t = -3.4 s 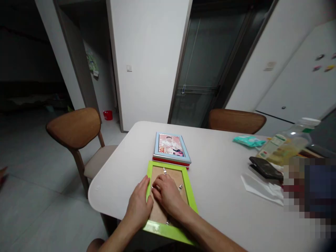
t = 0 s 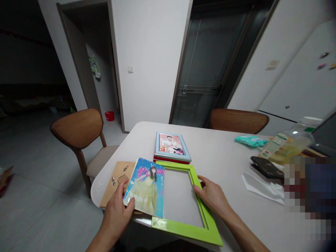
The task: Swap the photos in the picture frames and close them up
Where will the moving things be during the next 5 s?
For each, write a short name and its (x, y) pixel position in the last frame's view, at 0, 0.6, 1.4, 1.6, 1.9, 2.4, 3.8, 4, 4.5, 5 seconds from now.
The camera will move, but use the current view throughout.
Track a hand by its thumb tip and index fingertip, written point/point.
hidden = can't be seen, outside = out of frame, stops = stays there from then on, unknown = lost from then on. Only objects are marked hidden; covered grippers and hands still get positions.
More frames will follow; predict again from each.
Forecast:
brown backing board of green frame: (118, 184) (118, 184) (118, 184) (118, 184) (118, 184) (120, 187) (177, 193) stops
photo of girl in yellow dress: (145, 187) (148, 188) (183, 193) (179, 193) (179, 195) (178, 196) hidden hidden hidden hidden
left hand: (130, 196)/(129, 179) (143, 215)/(155, 193) (163, 218)/(165, 195) (166, 221)/(169, 204) (159, 218)/(163, 200) (112, 209)/(114, 192) (173, 237)/(168, 212) (172, 237)/(168, 210) (170, 237)/(167, 215) (169, 237)/(167, 218)
right hand: (196, 184)/(196, 176) (162, 185)/(163, 167) (193, 184)/(187, 173) (190, 181)/(184, 173) (189, 183)/(190, 179) (124, 212)/(124, 190) (189, 192)/(185, 191) (191, 195)/(186, 190) (181, 216)/(171, 213) (176, 205)/(167, 198)

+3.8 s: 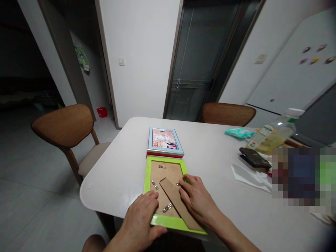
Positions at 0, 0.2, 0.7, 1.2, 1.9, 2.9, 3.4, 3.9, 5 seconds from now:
green picture frame: (169, 192) (169, 192) (169, 192) (169, 192) (169, 192) (169, 191) (169, 194) (198, 194) (215, 188)
brown backing board of green frame: (169, 189) (168, 189) (168, 189) (168, 189) (168, 189) (168, 189) (169, 192) (198, 194) hidden
left hand: (165, 233)/(161, 208) (164, 233)/(160, 206) (163, 232)/(159, 211) (161, 232)/(159, 214) (163, 233)/(157, 216) (160, 232)/(159, 212) (171, 236)/(173, 214) (195, 240)/(188, 226) (191, 208)/(194, 191)
right hand: (181, 187)/(177, 185) (183, 189)/(178, 185) (173, 212)/(163, 209) (168, 200)/(159, 194) (161, 174)/(158, 172) (164, 162)/(163, 163) (184, 169)/(183, 165) (175, 192)/(168, 177) (232, 178)/(231, 170)

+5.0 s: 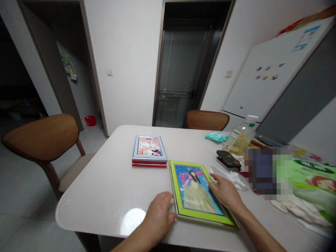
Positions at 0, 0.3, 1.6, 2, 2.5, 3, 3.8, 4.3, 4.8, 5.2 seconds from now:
light blue picture frame: (149, 148) (148, 148) (142, 207) (143, 203) (142, 200) (141, 201) (142, 200) (142, 203) (144, 200) (145, 201)
left hand: (172, 214)/(175, 196) (148, 189)/(146, 179) (166, 243)/(176, 221) (140, 235)/(140, 200) (122, 212)/(122, 190) (121, 212)/(122, 191) (118, 211)/(123, 191) (116, 214)/(122, 191) stops
right hand: (209, 180)/(209, 172) (156, 164)/(155, 154) unknown

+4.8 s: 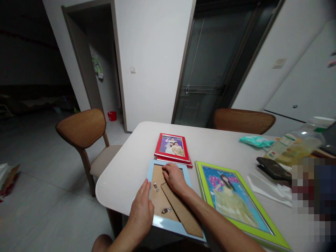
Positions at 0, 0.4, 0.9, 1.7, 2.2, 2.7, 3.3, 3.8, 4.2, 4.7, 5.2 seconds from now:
light blue picture frame: (172, 196) (173, 197) (177, 210) (183, 197) (183, 198) (177, 201) (177, 198) stops
brown backing board of blue frame: (170, 195) (171, 195) (169, 190) (132, 188) (126, 187) stops
pink photo of person in white: hidden hidden hidden (181, 196) (169, 180) (150, 192) (155, 174) (184, 201) (178, 193) (176, 195) (175, 195)
left hand: (147, 203)/(150, 184) (147, 203)/(150, 184) (155, 192)/(153, 181) (128, 189)/(127, 175) (166, 205)/(170, 179) (134, 205)/(132, 192) (149, 199)/(153, 179) (161, 209)/(158, 187) (162, 219)/(166, 205) (173, 230)/(169, 207) (173, 244)/(171, 213)
right hand: (164, 171)/(161, 170) (170, 192)/(169, 186) (176, 197)/(171, 184) (198, 185)/(197, 168) (194, 180)/(197, 166) (192, 188)/(191, 182) (165, 178)/(168, 162) (192, 187)/(187, 173) (186, 181)/(183, 170) (182, 186)/(181, 181) (181, 189)/(178, 178)

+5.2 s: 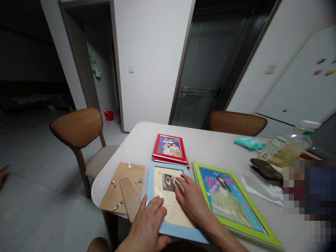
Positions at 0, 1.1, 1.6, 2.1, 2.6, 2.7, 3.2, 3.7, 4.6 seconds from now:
brown backing board of blue frame: (125, 188) (165, 196) (175, 193) (172, 194) stops
left hand: (171, 245)/(169, 213) (149, 219)/(151, 201) (168, 230)/(166, 213) (166, 235)/(163, 220) (167, 235)/(163, 220) (167, 235)/(163, 220) (166, 236)/(163, 222) (164, 237)/(163, 221) (165, 237)/(165, 218)
right hand: (179, 189)/(176, 178) (175, 216)/(166, 199) (182, 212)/(176, 199) (174, 230)/(165, 221) (186, 192)/(182, 193) (187, 192)/(182, 194) (161, 192)/(156, 192) (164, 183)/(162, 183) (166, 167)/(168, 167)

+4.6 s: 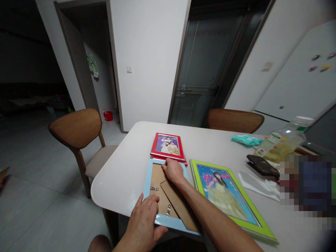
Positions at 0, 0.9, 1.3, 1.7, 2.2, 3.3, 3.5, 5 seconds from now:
light blue picture frame: (170, 194) (193, 178) (234, 188) (229, 189) (231, 183) stops
brown backing board of blue frame: (168, 192) (171, 162) hidden hidden hidden hidden hidden hidden
pink photo of person in white: hidden (199, 174) (233, 185) (228, 187) (231, 181) stops
red picture frame with purple photo: (168, 146) (168, 146) (168, 146) (168, 146) (170, 145) (188, 182) (173, 199) (169, 197)
left hand: (163, 232)/(163, 214) (192, 205)/(174, 183) (215, 207)/(211, 187) (204, 217)/(207, 192) (180, 180)/(174, 165) (173, 208)/(178, 186) (186, 230)/(192, 224) (147, 196)/(150, 179)

